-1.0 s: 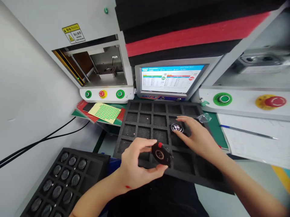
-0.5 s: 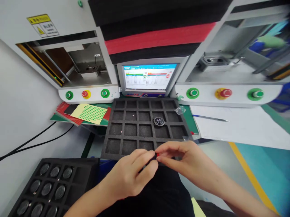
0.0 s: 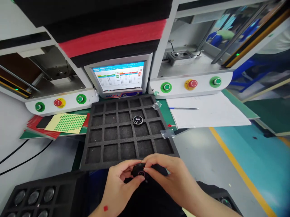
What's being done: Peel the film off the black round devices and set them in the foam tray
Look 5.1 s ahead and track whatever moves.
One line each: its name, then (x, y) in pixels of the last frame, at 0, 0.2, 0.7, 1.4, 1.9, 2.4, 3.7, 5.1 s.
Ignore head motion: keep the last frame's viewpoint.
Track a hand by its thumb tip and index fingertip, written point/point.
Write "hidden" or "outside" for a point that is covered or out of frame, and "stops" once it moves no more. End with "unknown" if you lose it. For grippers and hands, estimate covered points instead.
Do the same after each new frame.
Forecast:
black round device with copper ring: (140, 171) (146, 159) (150, 161) (133, 142) (126, 143) (142, 163) (148, 185) (148, 185)
small red film tab: (167, 143) (183, 135) (170, 126) (167, 130) stops
small red square sticker: (106, 208) (117, 199) (122, 199) (127, 190) hidden hidden (154, 197) (149, 196)
left hand: (143, 176)/(146, 166) (148, 163)/(151, 160) (150, 164)/(153, 160) (135, 145)/(135, 141) (126, 144)/(127, 141) (145, 166)/(144, 151) (164, 210)/(154, 167) (158, 215)/(155, 163)
right hand: (145, 167)/(144, 174) (179, 136)/(179, 141) (170, 124)/(171, 127) (141, 191)/(135, 189) (130, 195)/(124, 198) (148, 174)/(151, 180) (152, 191)/(160, 206) (157, 195)/(142, 163)

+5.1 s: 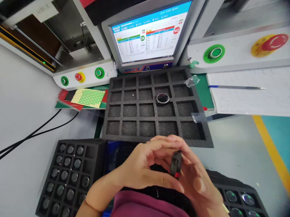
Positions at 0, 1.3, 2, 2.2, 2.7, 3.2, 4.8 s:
black round device with copper ring: (176, 164) (186, 166) (187, 180) (192, 190) (194, 188) (196, 189) (157, 152)
left hand: (188, 195)/(189, 144) (179, 175)/(186, 161) (181, 182)/(180, 176) (179, 187)/(180, 185) (190, 189)/(179, 188) (184, 186)/(168, 182) (146, 143)/(162, 149)
right hand: (191, 177)/(169, 141) (190, 163)/(191, 172) (172, 184)/(181, 171) (171, 184)/(190, 172) (211, 172)/(190, 167) (215, 169)/(192, 171) unknown

